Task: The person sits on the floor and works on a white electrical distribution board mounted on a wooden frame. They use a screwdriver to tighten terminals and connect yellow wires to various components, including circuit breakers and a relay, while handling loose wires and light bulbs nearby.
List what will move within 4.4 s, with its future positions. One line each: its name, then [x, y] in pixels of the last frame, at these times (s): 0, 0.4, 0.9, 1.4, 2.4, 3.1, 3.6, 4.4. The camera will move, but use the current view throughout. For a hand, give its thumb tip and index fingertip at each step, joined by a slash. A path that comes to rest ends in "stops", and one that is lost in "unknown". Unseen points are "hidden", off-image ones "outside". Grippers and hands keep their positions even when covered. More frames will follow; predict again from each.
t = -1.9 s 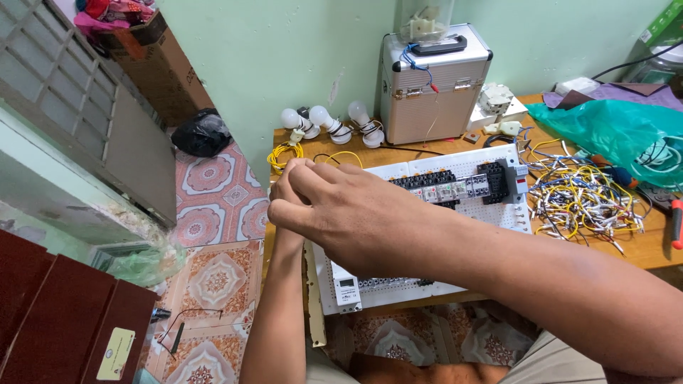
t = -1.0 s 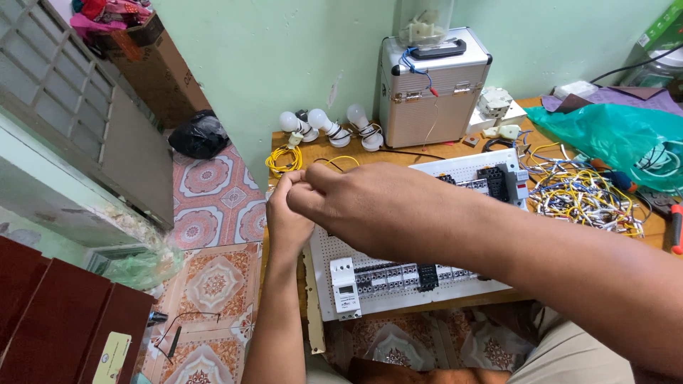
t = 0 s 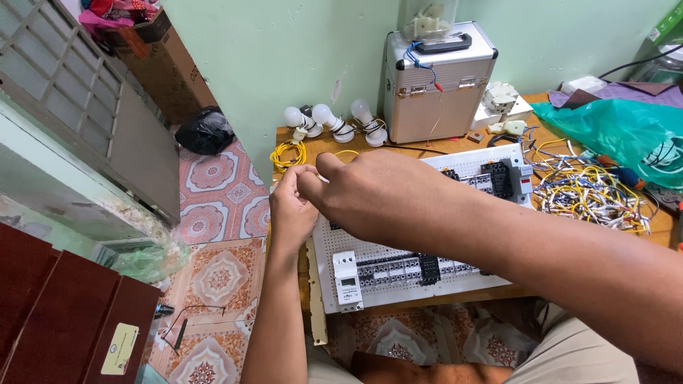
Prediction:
left hand: [325, 190]/[318, 175] [319, 189]/[317, 173] [322, 180]/[318, 176] [321, 182]/[318, 174] [318, 188]/[315, 188] [334, 180]/[329, 169] [322, 206]/[317, 195] [314, 213]/[308, 201]
right hand: [340, 193]/[322, 187] [331, 194]/[325, 191] [333, 194]/[334, 187] [335, 196]/[334, 191] [288, 191]/[320, 174] [310, 206]/[312, 204] [321, 203]/[308, 202] [324, 194]/[311, 189]

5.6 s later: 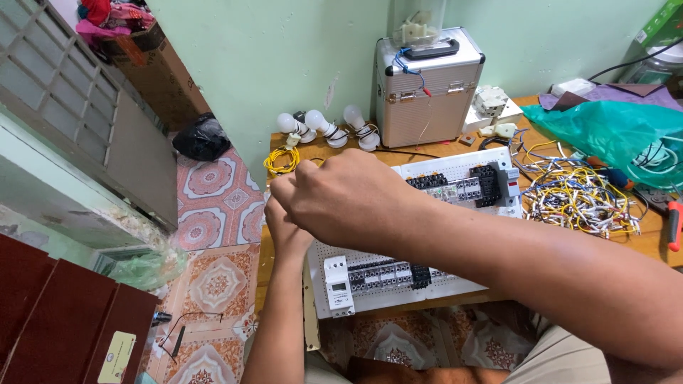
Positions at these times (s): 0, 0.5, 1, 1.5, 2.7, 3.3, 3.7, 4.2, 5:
screwdriver with blue and orange handle: hidden hidden [561, 310] [615, 368] [564, 352] [564, 354] [565, 359] [596, 332] [356, 196]
left hand: [305, 193]/[292, 177] [310, 194]/[295, 177] [416, 148]/[413, 144] [590, 196]/[604, 198] [301, 192]/[297, 191] [318, 176]/[316, 177] [306, 168]/[303, 171] [319, 190]/[315, 178] [315, 193]/[310, 183]
right hand: [306, 194]/[304, 196] [297, 206]/[301, 202] [587, 300]/[578, 287] [631, 355]/[610, 350] [579, 337]/[567, 332] [579, 340]/[567, 334] [578, 340]/[567, 340] [624, 319]/[609, 307] [362, 207]/[371, 185]

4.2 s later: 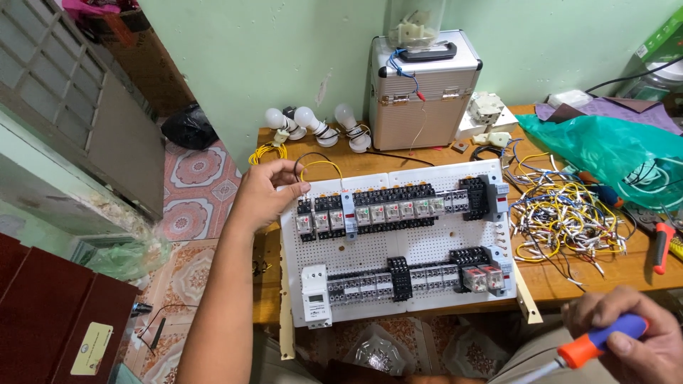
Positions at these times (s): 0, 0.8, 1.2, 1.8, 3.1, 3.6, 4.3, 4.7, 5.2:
screwdriver with blue and orange handle: [582, 350] [345, 199] [326, 204] hidden hidden hidden hidden hidden hidden
yellow and black jumper wire pair: [317, 160] [320, 159] [322, 160] [318, 160] [320, 146] [326, 153] stops
left hand: [309, 187]/[305, 174] [305, 190]/[300, 179] [306, 190]/[299, 180] [288, 196]/[298, 186] [291, 208]/[293, 212] [294, 186]/[296, 189] [289, 182]/[283, 186] stops
right hand: [611, 339]/[596, 325] [351, 211]/[361, 189] [326, 209]/[341, 199] [267, 216]/[278, 202] [288, 203]/[269, 201] [280, 209]/[249, 198] [293, 212]/[251, 194] [282, 206]/[258, 187] [299, 207]/[267, 199]

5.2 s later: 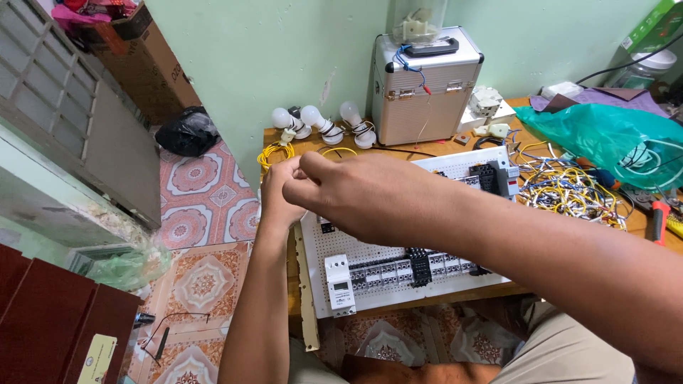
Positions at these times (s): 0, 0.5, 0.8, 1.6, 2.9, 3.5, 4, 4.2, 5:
left hand: [310, 181]/[307, 182] [314, 181]/[314, 177] [320, 178]/[319, 174] [309, 184]/[318, 171] [318, 179]/[319, 177] [317, 195]/[320, 189] [322, 178]/[328, 167] [314, 178]/[321, 165] [311, 182]/[318, 177]
right hand: [334, 195]/[303, 189] [322, 196]/[306, 181] [322, 198]/[308, 181] [325, 189]/[318, 183] [325, 177]/[310, 172] [316, 175]/[318, 173] [297, 193]/[287, 186] [316, 180]/[323, 192] [299, 212]/[298, 195]

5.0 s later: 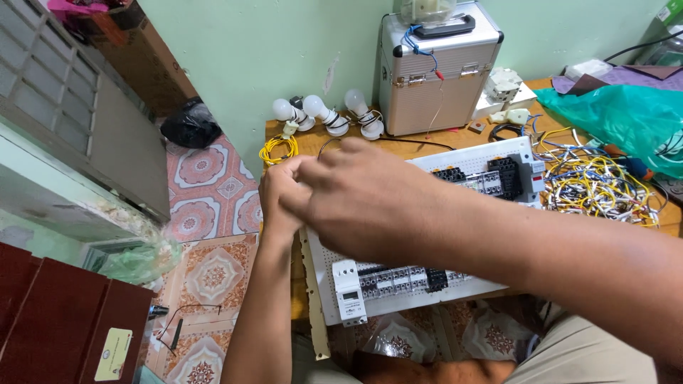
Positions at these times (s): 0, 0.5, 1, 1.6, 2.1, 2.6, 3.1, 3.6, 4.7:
left hand: [316, 178]/[323, 172] [315, 172]/[319, 169] [308, 164]/[313, 166] [302, 178]/[307, 168] [314, 186]/[316, 176] [313, 185]/[315, 174] [314, 180]/[314, 169] [313, 178]/[313, 167] [304, 168]/[295, 158]
right hand: [302, 217]/[301, 197] [321, 203]/[309, 190] [319, 210]/[296, 213] [328, 203]/[293, 193] [335, 203]/[316, 198] [319, 212]/[315, 198] [330, 208]/[315, 196] [319, 205]/[320, 190] [553, 241]/[557, 223]

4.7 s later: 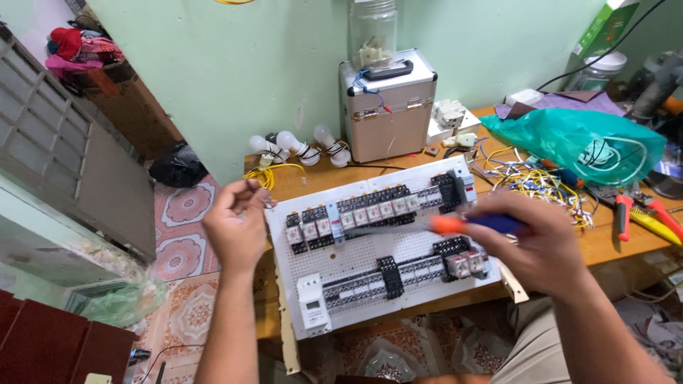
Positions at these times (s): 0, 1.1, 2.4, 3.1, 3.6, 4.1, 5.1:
screwdriver with blue and orange handle: [448, 225] [623, 332] [556, 313] [555, 279] hidden hidden [515, 288]
yellow and black jumper wire pair: [281, 165] [591, 183] hidden hidden hidden hidden hidden
left hand: [267, 191]/[259, 183] [568, 188]/[575, 172] [287, 351]/[276, 340] [295, 351]/[281, 339] [251, 312]/[233, 289] [262, 283]/[257, 272] [255, 283]/[258, 274]
right hand: [466, 235]/[468, 220] [636, 320]/[619, 320] [573, 324]/[551, 322] [528, 287]/[531, 277] unknown

